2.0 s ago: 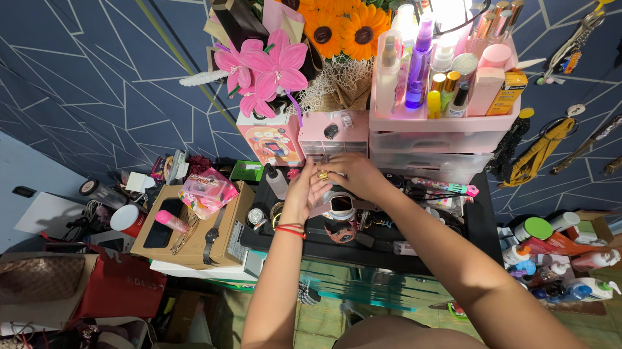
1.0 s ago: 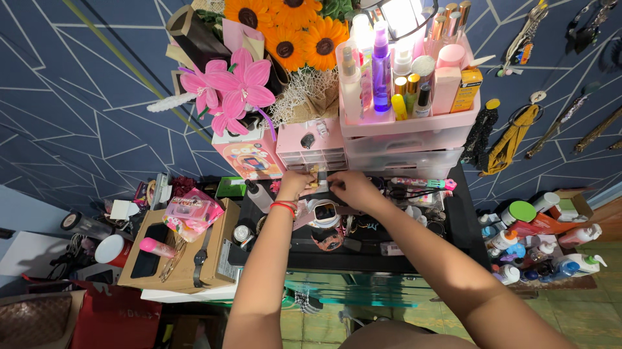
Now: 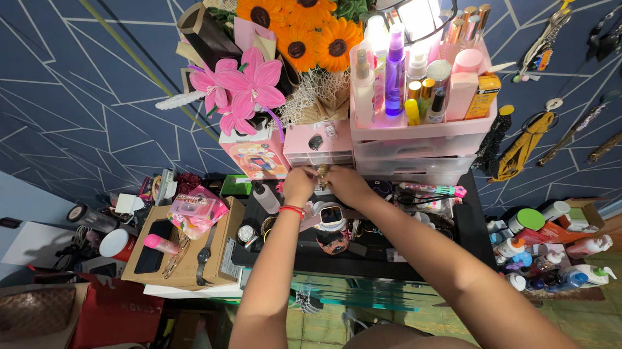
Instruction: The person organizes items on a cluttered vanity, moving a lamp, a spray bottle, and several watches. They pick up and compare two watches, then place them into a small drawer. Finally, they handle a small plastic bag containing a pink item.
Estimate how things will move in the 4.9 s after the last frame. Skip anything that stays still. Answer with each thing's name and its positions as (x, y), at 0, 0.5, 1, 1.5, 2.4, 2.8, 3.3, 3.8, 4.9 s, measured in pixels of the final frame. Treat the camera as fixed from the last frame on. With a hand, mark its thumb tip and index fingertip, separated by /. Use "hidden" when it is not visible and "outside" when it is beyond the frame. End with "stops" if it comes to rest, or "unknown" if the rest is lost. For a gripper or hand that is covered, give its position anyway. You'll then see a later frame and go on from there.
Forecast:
small clear drawer: (323, 187) (325, 186) (325, 183) (325, 170) stops
small clear drawer of jewelry: hidden hidden hidden (301, 166) (301, 180) (303, 185) stops
small plastic bag with pink earring card: hidden hidden hidden hidden (294, 180) (294, 180) (301, 178) (305, 186) (284, 251)
left hand: (316, 178)/(317, 173) (317, 184)/(322, 176) (323, 192)/(319, 179) (314, 168)/(307, 169) (296, 234)/(296, 235) (290, 221)/(288, 213) (295, 182)/(291, 178) (299, 196)/(298, 192) (268, 257)/(267, 262)
right hand: (329, 186)/(326, 184) (343, 188)/(329, 188) (334, 193)/(335, 183) (332, 184)/(333, 179) (306, 194)/(305, 187) (336, 201)/(333, 196) (367, 215)/(363, 209) (358, 202)/(350, 192) (319, 251)/(308, 228)

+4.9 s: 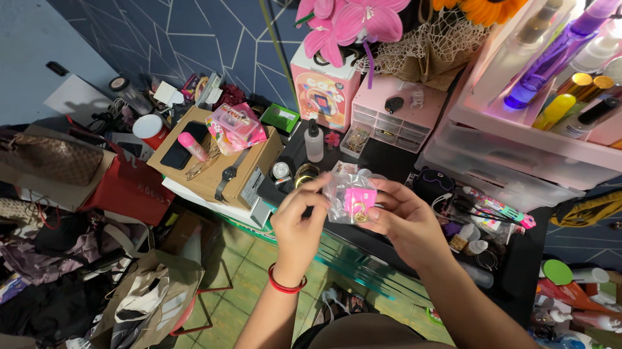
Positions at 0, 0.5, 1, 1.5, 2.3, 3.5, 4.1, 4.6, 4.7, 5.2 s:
small plastic bag with pink earring card: (352, 197) (335, 197) (332, 209) (310, 219) (314, 228) (306, 225) (301, 242) (273, 253) (271, 256) (281, 257)
left hand: (324, 195)/(323, 199) (334, 219)/(341, 212) (323, 225)/(335, 227) (313, 235)/(316, 241) (307, 245)/(312, 239) (303, 243)/(310, 245) (307, 243)/(311, 223) (288, 261)/(304, 220) (291, 253)/(307, 220) (284, 256)/(305, 222)
right hand: (375, 212)/(371, 184) (363, 216)/(367, 197) (368, 216)/(364, 207) (346, 222)/(336, 209) (349, 238)/(344, 219) (348, 224)/(336, 215) (333, 248)/(334, 239) (312, 265)/(307, 262) (317, 262)/(316, 250) (337, 253)/(329, 235)

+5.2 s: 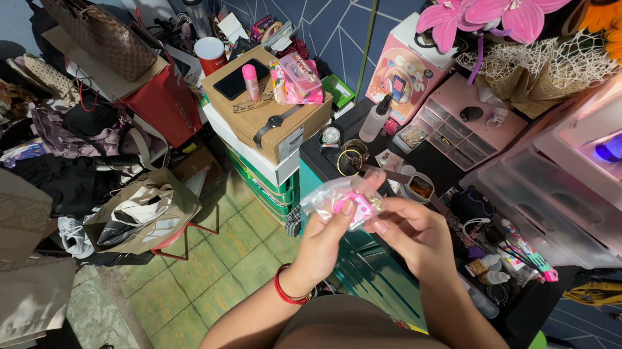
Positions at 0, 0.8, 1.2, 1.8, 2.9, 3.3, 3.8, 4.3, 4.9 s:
small plastic bag with pink earring card: (343, 203) (347, 195) (361, 205) (381, 226) (449, 266) (424, 281) (425, 278) stops
left hand: (349, 202)/(372, 182) (345, 182)/(357, 183) (365, 183)/(374, 200) (379, 209)/(369, 203) (459, 297)/(457, 261) (432, 302)/(442, 270) (428, 295)/(433, 268) stops
right hand: (381, 226)/(377, 208) (383, 209)/(387, 191) (382, 190)/(379, 178) (396, 228)/(390, 227) (458, 273)/(461, 269) (431, 290)/(434, 287) (468, 268)/(479, 256) (485, 263)/(490, 258) (444, 273)/(449, 270)

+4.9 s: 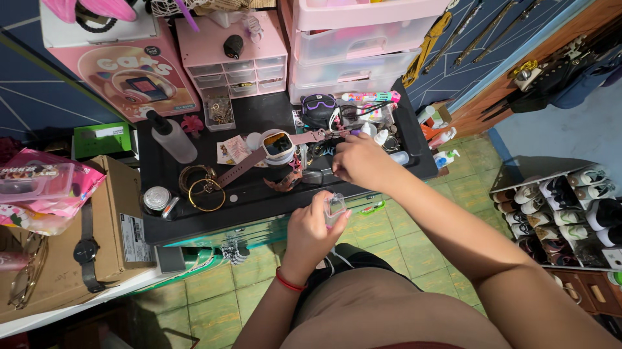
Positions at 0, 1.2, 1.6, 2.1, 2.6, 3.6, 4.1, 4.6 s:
small plastic bag with pink earring card: (334, 207) (337, 207) (337, 208) (342, 212) (350, 211) (349, 184) stops
clear bottle with pale pink label: (391, 160) (380, 167) (397, 117) (249, 123) (266, 120) stops
left hand: (348, 214)/(331, 195) (351, 213)/(334, 193) (350, 213)/(334, 194) (352, 216)/(340, 198) (358, 216)/(349, 199) (354, 192)/(347, 171) stops
right hand: (341, 178)/(341, 173) (389, 175)/(392, 157) (392, 130)/(395, 117) (259, 131)/(258, 117) (372, 181)/(370, 171) (364, 174)/(367, 168) (365, 177)/(364, 167) (368, 169)/(367, 167)

